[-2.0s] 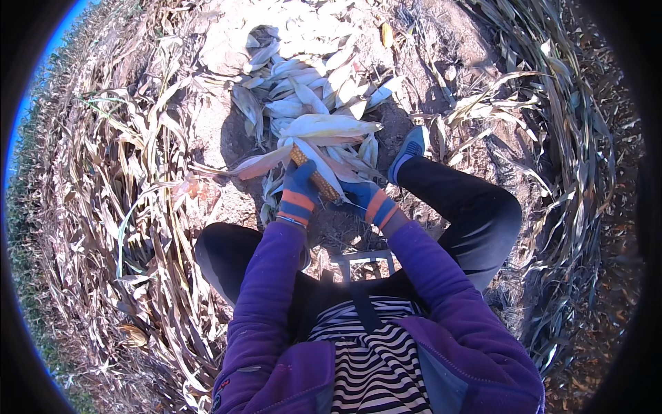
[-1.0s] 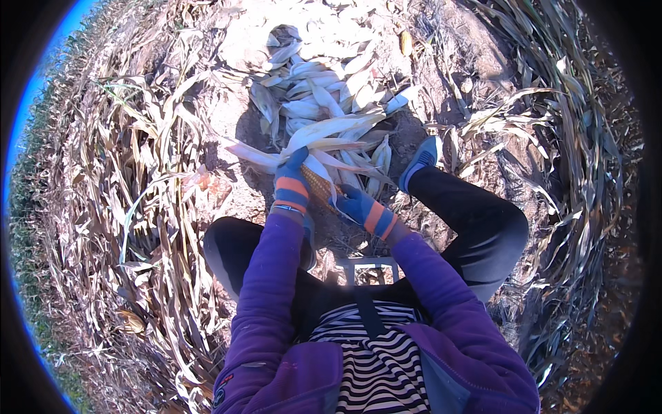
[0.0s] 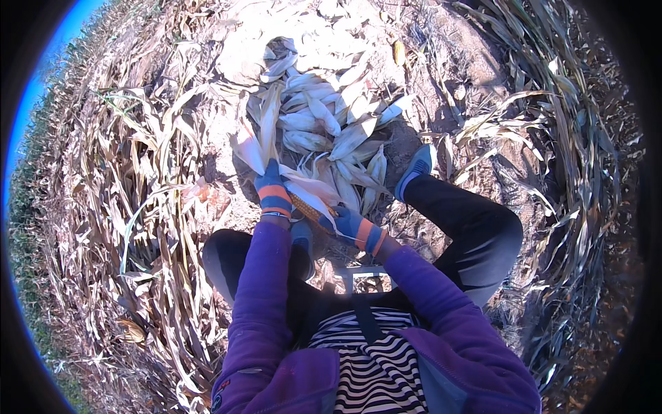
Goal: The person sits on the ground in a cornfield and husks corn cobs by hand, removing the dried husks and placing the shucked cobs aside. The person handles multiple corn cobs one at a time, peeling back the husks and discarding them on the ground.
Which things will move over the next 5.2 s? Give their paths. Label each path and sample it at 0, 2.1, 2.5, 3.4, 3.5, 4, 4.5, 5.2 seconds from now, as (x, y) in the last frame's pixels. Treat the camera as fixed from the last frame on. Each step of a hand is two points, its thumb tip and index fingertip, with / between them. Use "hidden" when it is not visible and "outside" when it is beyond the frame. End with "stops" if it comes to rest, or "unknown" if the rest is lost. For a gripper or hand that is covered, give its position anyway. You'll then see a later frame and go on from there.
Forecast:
corn cob: (309, 209) hidden hidden (379, 40) stops
corn cob: (357, 174) (357, 174) (357, 174) (330, 177) (330, 174) (333, 176) (331, 180) (327, 181)
dried corn husk: (264, 140) hidden hidden (209, 203) stops
left hand: (272, 160)/(277, 162) (217, 158)/(218, 154) (239, 150)/(243, 144) (335, 173)/(331, 154) (334, 172)/(328, 156) (331, 164)/(330, 158) (327, 162)/(324, 165) (325, 160)/(323, 153)
right hand: (319, 220)/(317, 213) (366, 188)/(370, 180) (371, 193)/(378, 187) (342, 157)/(341, 142) (351, 139)/(353, 122) (336, 157)/(340, 147) (337, 157)/(339, 145) (334, 165)/(337, 153)

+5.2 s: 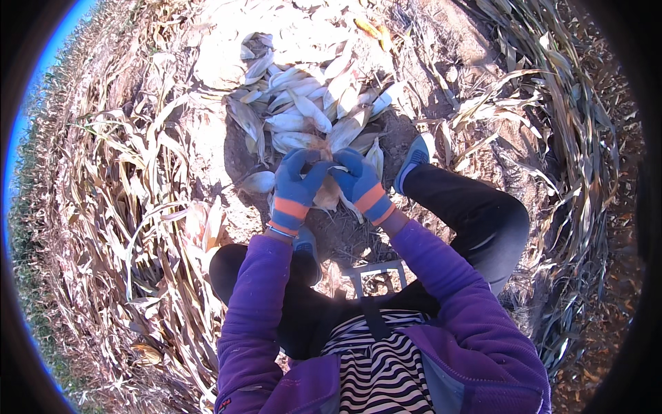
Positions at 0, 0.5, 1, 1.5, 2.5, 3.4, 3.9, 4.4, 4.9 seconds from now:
corn cob: (326, 186) (330, 195) (335, 186) (326, 192) (308, 179) (303, 176) (314, 177) (327, 176) (346, 160)
dried corn husk: hidden hidden hidden hidden (278, 179) (290, 173) (303, 177) (320, 171) (321, 176)
left hand: (321, 167)/(318, 160) (320, 171)/(320, 165) (319, 167)/(317, 164) (283, 161)/(281, 159) (227, 164)/(230, 163) (256, 149)/(259, 154) (275, 155)/(271, 166) (294, 161)/(287, 173) (288, 157)/(279, 169)
right hand: (332, 172)/(333, 158) (329, 175)/(332, 165) (341, 159)/(340, 156) (333, 169)/(331, 168) (365, 174)/(361, 174) (330, 196)/(321, 178) (318, 196)/(321, 171) (316, 193)/(326, 165) (367, 150)/(359, 149)

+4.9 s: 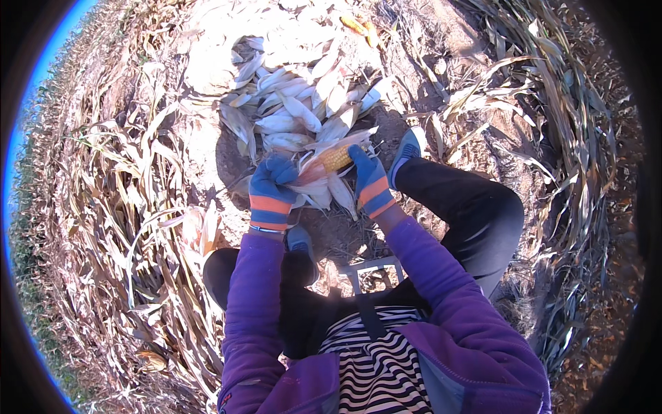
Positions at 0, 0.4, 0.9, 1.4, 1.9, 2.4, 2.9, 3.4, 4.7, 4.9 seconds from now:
corn cob: (335, 158) (351, 155) (345, 166) (351, 171) (358, 169) (357, 159) (362, 151) (360, 150) (374, 17) (369, 9)
dried corn husk: (308, 175) (310, 180) (319, 181) (331, 185) (337, 180) (322, 158) (264, 144) (152, 189) hidden hidden
left hand: (274, 158)/(267, 171) (270, 156)/(268, 165) (336, 192)/(322, 175) (343, 197)/(334, 187) (341, 196)/(331, 183) (318, 186)/(309, 179) (269, 173)/(252, 165) (167, 207)/(150, 200) (224, 162)/(220, 156) (226, 161)/(223, 153)
right hand: (355, 147)/(347, 146) (375, 138)/(365, 139) (361, 144)/(353, 145) (362, 143)/(352, 149) (367, 145)/(355, 149) (376, 142)/(365, 146) (383, 141)/(371, 142) (384, 140)/(372, 140) (390, 39)/(377, 45) (367, 86)/(362, 90)

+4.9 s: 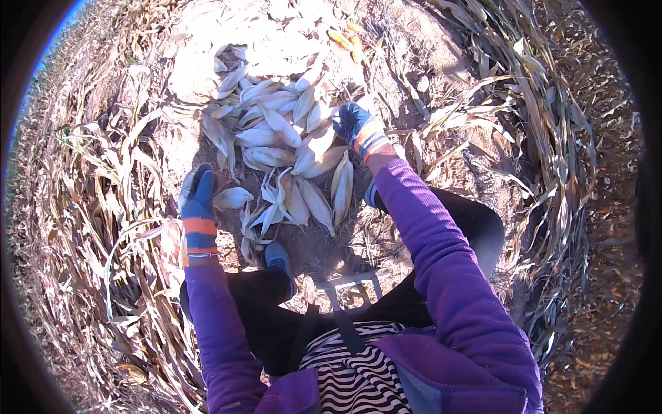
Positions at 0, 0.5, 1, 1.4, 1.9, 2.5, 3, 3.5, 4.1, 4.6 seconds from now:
corn cob: (317, 204) (317, 204) (313, 198) (310, 199) (297, 210) (278, 213) (284, 214) (295, 225) (317, 249) (315, 243)
left hand: (207, 175)/(205, 166) (215, 178)/(213, 167) (209, 181)/(208, 170) (220, 181)/(222, 170) (253, 185)/(253, 177) (263, 185)/(261, 189) (264, 185)/(260, 187) (263, 185)/(265, 188) (251, 185)/(248, 191) (254, 182)/(256, 180)
right hand: (352, 103)/(346, 107) (323, 203)/(324, 205) (319, 219)/(328, 206) (314, 223)/(326, 212) (306, 234)/(299, 222) (288, 239)/(287, 212) (294, 236)/(296, 206) (298, 235)/(301, 207) (282, 200)/(272, 178) (278, 198)/(271, 170)

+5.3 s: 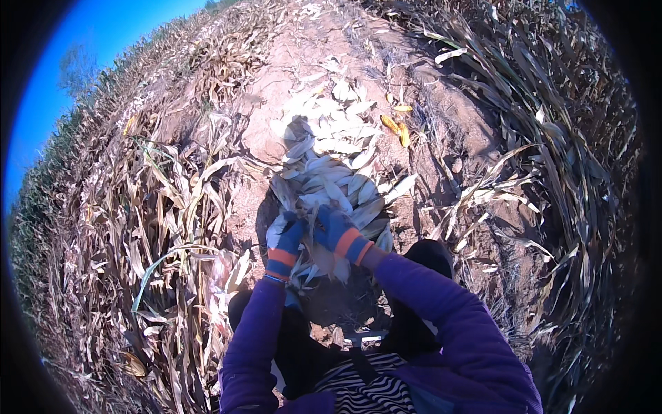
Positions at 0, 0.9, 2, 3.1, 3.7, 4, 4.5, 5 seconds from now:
corn cob: (324, 246) (325, 231) (325, 235) (337, 231) (348, 221) (363, 219) (338, 233) (363, 213)
left hand: (301, 222)/(300, 221) (308, 208)/(306, 203) (314, 212)/(313, 206) (330, 213)/(327, 206) (333, 226)/(334, 221) (349, 216)/(348, 211) (324, 213)/(324, 210) (351, 233)/(352, 231)
right hand: (313, 230)/(313, 215) (318, 207)/(316, 201) (323, 209)/(326, 208) (341, 200)/(340, 197) (357, 193)/(354, 190) (369, 181)/(364, 184) (336, 190)/(335, 196) (370, 195)/(371, 187)

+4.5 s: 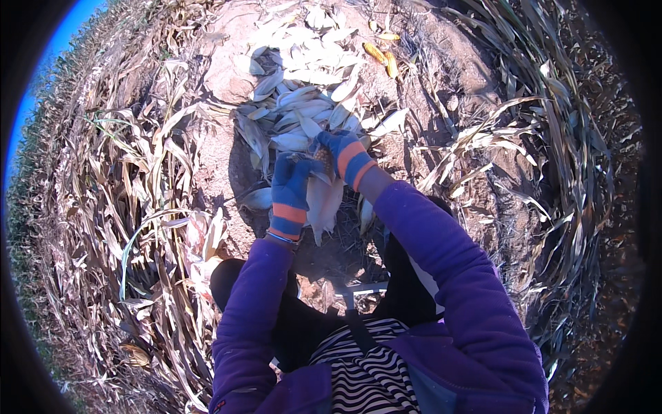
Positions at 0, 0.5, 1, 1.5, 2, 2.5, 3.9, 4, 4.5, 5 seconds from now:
corn cob: (324, 186) (353, 159) (354, 156) (372, 138) (351, 144) (333, 163) (340, 197) (342, 197) (324, 187) (317, 203)
left hand: (305, 164)/(305, 161) (341, 191)/(343, 188) (347, 208)/(350, 204) (354, 233)/(352, 225) (325, 170)/(347, 171) (301, 162)/(335, 163) (346, 209)/(345, 194) (345, 202)/(348, 193) (320, 188)/(329, 186) (313, 198)/(325, 192)
right hand: (318, 131)/(317, 138) (359, 134)/(360, 125) (364, 136)/(362, 124) (395, 109)/(386, 103) (360, 100)/(354, 98) (332, 126)/(327, 132) (375, 82)/(369, 84) (361, 85)/(360, 86) (355, 140)/(349, 117) (349, 177)/(338, 155)

